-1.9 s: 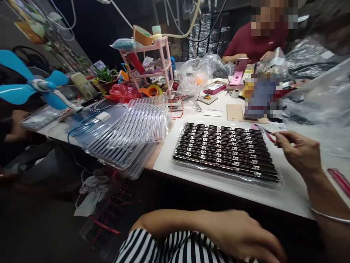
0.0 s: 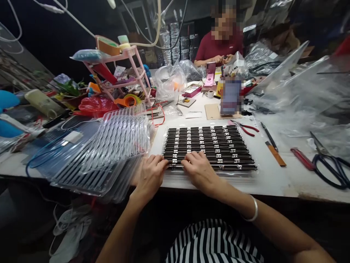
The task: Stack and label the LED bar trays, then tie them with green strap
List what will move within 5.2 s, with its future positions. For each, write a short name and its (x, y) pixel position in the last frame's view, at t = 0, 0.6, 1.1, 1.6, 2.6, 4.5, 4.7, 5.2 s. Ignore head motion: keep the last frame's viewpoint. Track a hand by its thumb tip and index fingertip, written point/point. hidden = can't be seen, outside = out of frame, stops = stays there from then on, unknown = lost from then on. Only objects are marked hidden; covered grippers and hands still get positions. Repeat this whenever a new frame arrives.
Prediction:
clear ribbed plastic tray lid: (120, 137) (120, 137) (120, 137) (115, 131) (206, 144) (204, 146) (204, 145) (206, 150)
left hand: (169, 164)/(170, 164) (157, 158)/(158, 153) (164, 151)/(164, 148) (142, 144)/(142, 138) (164, 143)/(163, 136) (169, 137)/(164, 137) (164, 147)/(164, 143) (163, 150)/(165, 145)
right hand: (185, 164)/(185, 167) (218, 148)/(214, 147) (247, 140)/(242, 139) (259, 147)/(255, 144) (248, 135)/(246, 129) (239, 136)/(239, 138) (247, 149)/(244, 144) (248, 153)/(246, 146)

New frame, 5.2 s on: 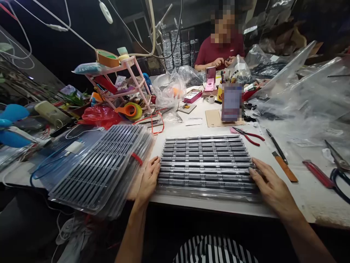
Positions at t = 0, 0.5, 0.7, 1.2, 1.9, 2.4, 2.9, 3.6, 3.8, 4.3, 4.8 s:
clear ribbed plastic tray lid: (206, 162) (119, 116) (114, 139) (110, 146) stops
left hand: (160, 163)/(163, 157) (118, 169)/(105, 161) (124, 170)/(109, 162) (171, 190)/(159, 165) (170, 185)/(159, 164) (169, 184)/(159, 164) (171, 184)/(164, 164) unknown
right hand: (252, 168)/(250, 158) (273, 156)/(270, 142) (261, 161)/(259, 150) (259, 165)/(257, 158) (259, 170)/(261, 161) (257, 169)/(255, 159) (260, 170)/(254, 159) (263, 176)/(254, 163) (265, 175)/(255, 163) (265, 177)/(257, 165) (262, 178)/(256, 165)

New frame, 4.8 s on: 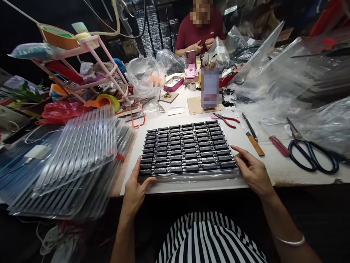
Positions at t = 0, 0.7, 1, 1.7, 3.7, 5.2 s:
clear tray of black LED bars: (188, 150) (186, 152) (188, 155) (189, 154) outside outside
clear ribbed plastic tray lid: (79, 148) (77, 99) (157, 111) (188, 149) outside outside
left hand: (153, 175)/(140, 156) (100, 160)/(95, 151) (100, 160)/(102, 151) (142, 150)/(143, 143) (331, 251)/(301, 234) (307, 208)/(297, 208)
right hand: (235, 157)/(231, 146) (237, 155)/(234, 145) (242, 137)/(240, 127) (226, 138)/(227, 131) unknown

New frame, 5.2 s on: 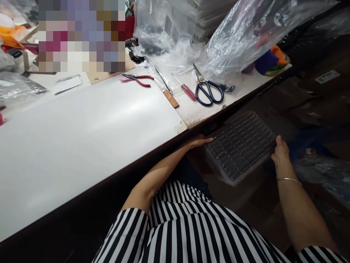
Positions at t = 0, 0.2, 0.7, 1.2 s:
left hand: (215, 138)/(212, 141) (217, 133)/(216, 133) unknown
right hand: (279, 137)/(277, 138) (265, 151)/(261, 150) unknown

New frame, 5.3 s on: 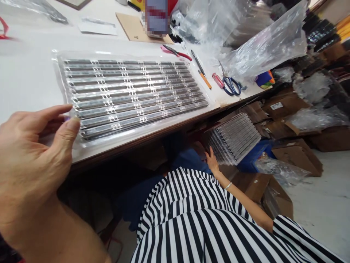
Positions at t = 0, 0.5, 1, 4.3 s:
clear tray of black LED bars: hidden hidden (137, 93) (146, 99)
clear ribbed plastic tray lid: hidden hidden (137, 90) (230, 59)
right hand: (206, 161)/(203, 153) (208, 159)/(205, 150) (211, 150)/(217, 140) (247, 84)/(248, 69)

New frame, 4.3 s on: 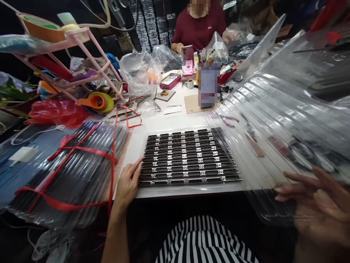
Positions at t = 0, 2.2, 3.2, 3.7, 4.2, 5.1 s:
clear tray of black LED bars: (187, 157) (191, 161) (191, 180) (189, 187) (184, 161) (180, 160)
clear ribbed plastic tray lid: (279, 146) (198, 156) (191, 177) (189, 184) (184, 158) (180, 155)
left hand: (141, 166)/(143, 157) (138, 169)/(140, 158) (132, 191)/(143, 174) (120, 186)/(132, 172) (137, 144)/(139, 152) (133, 163)/(135, 153)
right hand: (313, 191)/(316, 169) (232, 140)/(228, 129) (245, 162)/(227, 148) (256, 176)/(241, 163) (217, 141)/(226, 151) (222, 152)/(218, 142)

